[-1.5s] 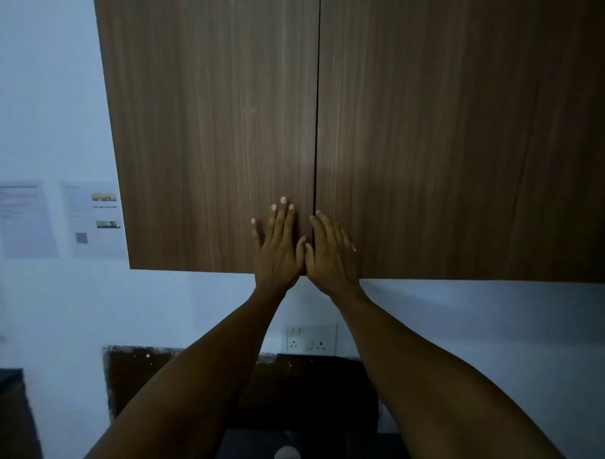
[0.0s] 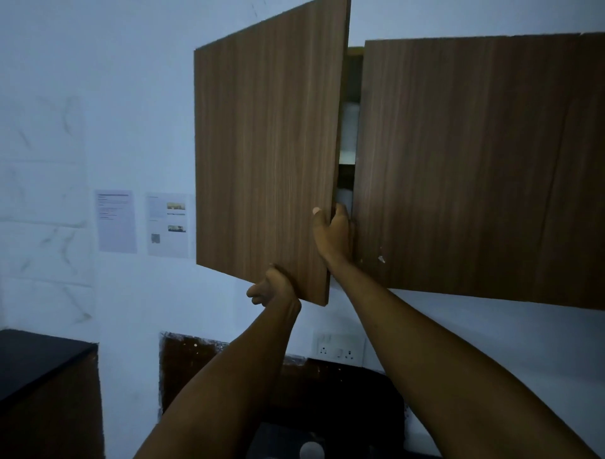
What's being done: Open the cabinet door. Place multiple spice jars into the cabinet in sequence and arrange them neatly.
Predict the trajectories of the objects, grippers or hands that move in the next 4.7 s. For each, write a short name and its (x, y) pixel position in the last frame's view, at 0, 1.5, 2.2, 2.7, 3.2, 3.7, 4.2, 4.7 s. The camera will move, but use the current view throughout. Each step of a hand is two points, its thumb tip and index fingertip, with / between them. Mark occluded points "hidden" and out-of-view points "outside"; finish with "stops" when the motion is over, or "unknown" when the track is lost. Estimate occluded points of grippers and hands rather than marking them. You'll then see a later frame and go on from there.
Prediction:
wooden cabinet door, left-hinged: (269, 151) (144, 196) stops
wooden cabinet door, right-hinged: (458, 166) (458, 166) (457, 164) outside outside outside stops
left hand: (271, 273)/(258, 285) (331, 226)/(318, 210) (372, 219)/(373, 224) outside/(592, 274) outside outside outside outside
right hand: (318, 209)/(321, 211) (343, 222)/(347, 214) (373, 201)/(392, 187) outside outside outside outside outside

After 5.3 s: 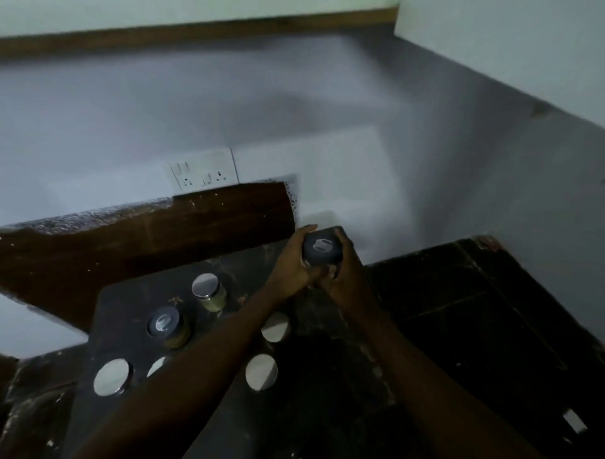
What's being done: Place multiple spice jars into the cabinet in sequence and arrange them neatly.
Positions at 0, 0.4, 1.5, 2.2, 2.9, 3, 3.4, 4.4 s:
grey-lidded jar of dark spice: (321, 252) (236, 77) outside outside outside outside outside outside
left hand: (332, 270)/(316, 229) (233, 82)/(227, 40) outside outside outside outside outside outside
right hand: (313, 268)/(338, 231) (244, 104)/(289, 33) outside outside outside outside outside outside

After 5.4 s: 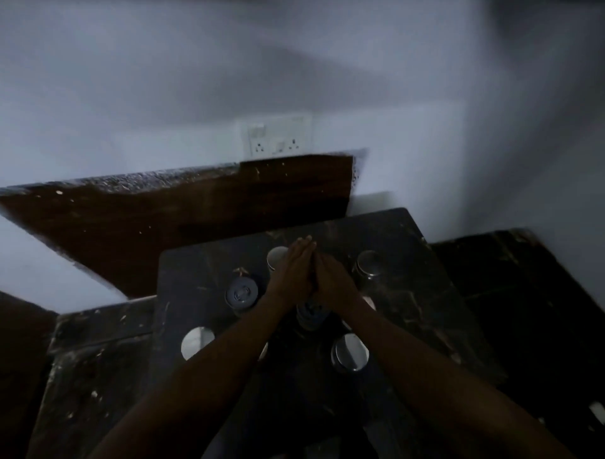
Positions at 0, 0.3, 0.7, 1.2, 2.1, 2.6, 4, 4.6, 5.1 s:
grey-lidded jar of tan powder: (311, 316) (315, 310) (311, 298) (300, 240) outside outside outside outside outside
left hand: (314, 274)/(310, 242) (319, 314)/(316, 283) (305, 302)/(305, 272) (309, 265)/(294, 229) outside outside outside outside outside
right hand: (306, 286)/(314, 258) (306, 319)/(316, 284) (303, 309)/(315, 270) (299, 247)/(299, 199) outside outside outside outside outside

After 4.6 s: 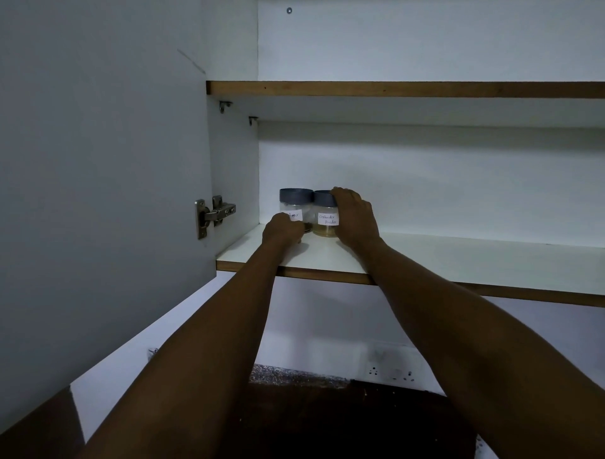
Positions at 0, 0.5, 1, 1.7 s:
right hand: (330, 219)/(335, 194) (335, 220)/(339, 182) (342, 220)/(337, 213) (337, 225)/(335, 211)

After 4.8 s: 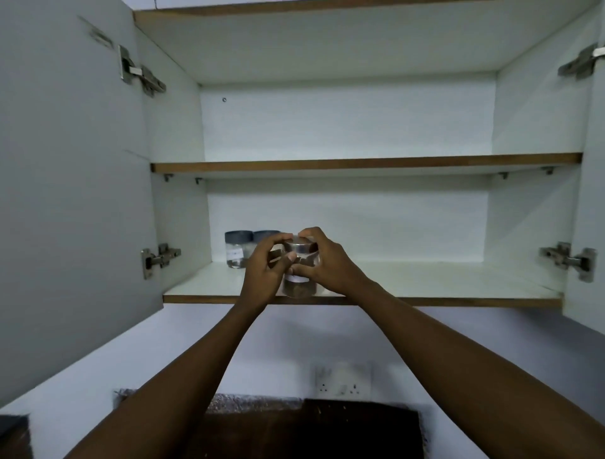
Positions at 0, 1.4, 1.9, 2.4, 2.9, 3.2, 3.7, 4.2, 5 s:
grey-lidded jar of tan powder: (266, 238) (266, 238) (266, 238) (266, 238) (266, 238) (266, 238) (265, 251) (252, 244) (252, 244)
silver-lidded jar of brown powder: (301, 268) (296, 251) stops
left hand: (292, 253)/(292, 237) (290, 231)/(293, 231) (287, 231)/(291, 229) (285, 233)/(289, 229) (285, 233)/(289, 230) (282, 237)/(285, 226) (262, 242)/(270, 236) (296, 248)/(290, 235) outside
right hand: (289, 267)/(298, 243) (305, 247)/(299, 231) (299, 248)/(298, 230) (303, 246)/(299, 228) (304, 247)/(300, 229) (302, 244)/(302, 225) (301, 245)/(299, 228) (305, 243)/(314, 211) outside

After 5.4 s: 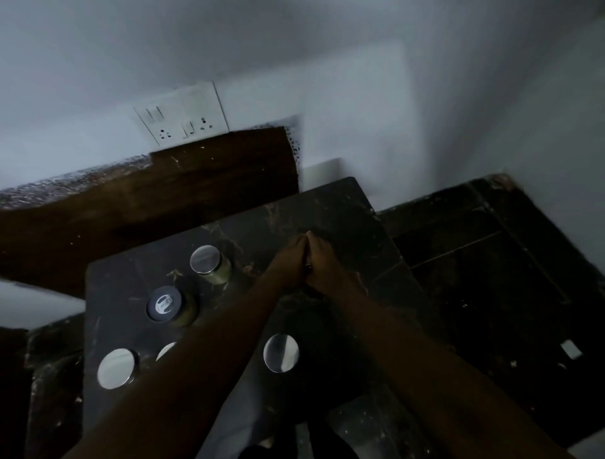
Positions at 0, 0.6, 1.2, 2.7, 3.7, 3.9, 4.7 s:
silver-lidded jar of dark whole spice: (308, 263) (277, 217) hidden outside outside outside outside
right hand: (304, 266)/(309, 233) (263, 248)/(280, 200) outside outside outside outside outside

